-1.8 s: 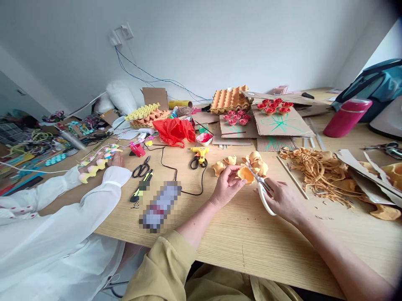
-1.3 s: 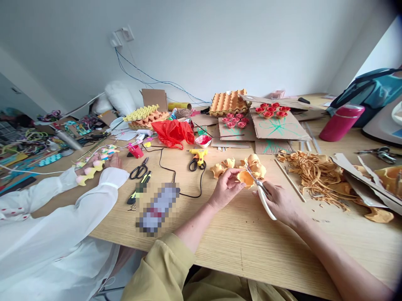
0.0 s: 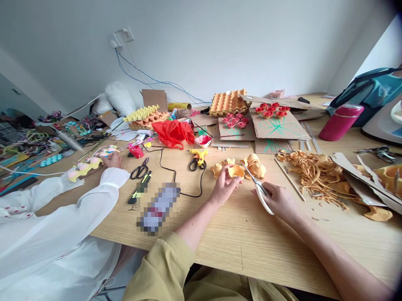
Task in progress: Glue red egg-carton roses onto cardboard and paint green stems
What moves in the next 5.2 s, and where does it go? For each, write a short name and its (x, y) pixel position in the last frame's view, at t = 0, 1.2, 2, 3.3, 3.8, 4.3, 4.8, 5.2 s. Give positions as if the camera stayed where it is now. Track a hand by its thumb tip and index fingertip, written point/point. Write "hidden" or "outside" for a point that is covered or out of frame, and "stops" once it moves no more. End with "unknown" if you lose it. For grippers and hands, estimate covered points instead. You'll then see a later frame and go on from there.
orange egg-carton cup: (237, 171) (242, 178) (241, 179) (237, 179) (241, 182) (240, 180) (240, 177) (237, 176)
left hand: (242, 177)/(236, 167) (248, 186)/(244, 175) (249, 188)/(243, 177) (248, 188)/(236, 173) (250, 191)/(241, 177) (250, 190)/(241, 176) (246, 187)/(241, 172) (246, 186)/(238, 168)

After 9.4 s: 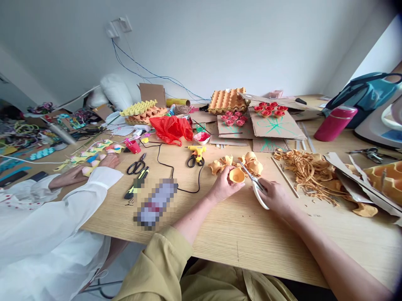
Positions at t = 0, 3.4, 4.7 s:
orange egg-carton cup: (237, 176) (246, 195) (247, 192)
left hand: (245, 185)/(238, 171) (254, 202)/(257, 195) (253, 203)/(251, 185)
right hand: (252, 187)/(262, 193) (245, 185)/(250, 187) (253, 186)/(257, 188)

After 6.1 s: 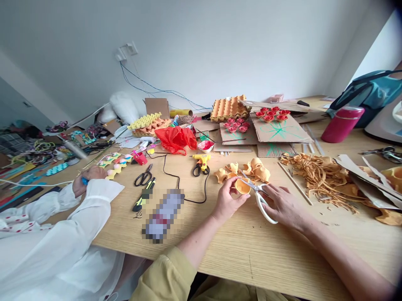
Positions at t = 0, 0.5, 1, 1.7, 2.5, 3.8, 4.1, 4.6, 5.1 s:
white-handled scissors: (258, 191) (258, 191) (258, 192) (259, 191) (259, 192) (258, 191) (259, 191) (264, 184) (260, 187)
orange egg-carton cup: (242, 186) (244, 188) (243, 187) (242, 185) (245, 189) (247, 190) (246, 189) (216, 172) (218, 176)
left hand: (250, 196)/(241, 179) (250, 197)/(245, 179) (248, 195)/(243, 178) (248, 192)/(240, 181) (250, 198)/(243, 184) (252, 200)/(245, 186) (251, 198)/(244, 185) (223, 176)/(214, 168) (221, 181)/(218, 170)
right hand: (260, 201)/(262, 198) (259, 202)/(264, 200) (259, 201)/(268, 205) (260, 198)/(270, 204) (260, 200)/(268, 204) (259, 200)/(268, 204) (259, 197)/(267, 202) (264, 192)/(273, 198) (261, 193)/(268, 199)

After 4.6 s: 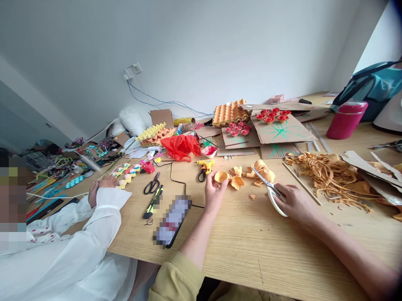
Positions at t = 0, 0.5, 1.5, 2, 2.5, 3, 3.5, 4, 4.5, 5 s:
left hand: (227, 179)/(218, 173) (226, 185)/(222, 175) (225, 184)/(223, 175) (228, 183)/(228, 173) (238, 184)/(240, 176) (236, 182)/(238, 179) (231, 180)/(233, 176) (237, 182)/(236, 177) (235, 179)/(239, 176) (236, 183)/(238, 175)

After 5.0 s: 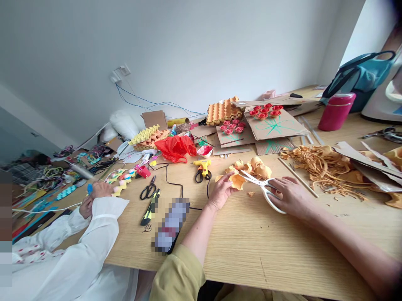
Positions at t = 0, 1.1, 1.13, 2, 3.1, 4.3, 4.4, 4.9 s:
orange egg-carton cup: (237, 181) (250, 187) (250, 187) (248, 188) (247, 188) (238, 182) (237, 182) (240, 187)
left hand: (233, 182)/(235, 173) (248, 193)/(245, 180) (248, 193)/(245, 180) (247, 194)/(244, 181) (242, 191)/(239, 184) (230, 180)/(234, 177) (229, 180)/(233, 177) (233, 181)/(237, 180)
right hand: (266, 193)/(272, 195) (265, 197)/(269, 195) (265, 197)/(270, 195) (264, 199)/(272, 200) (264, 199)/(266, 200) (264, 198)/(270, 202) (264, 197)/(270, 201) (262, 199)/(265, 200)

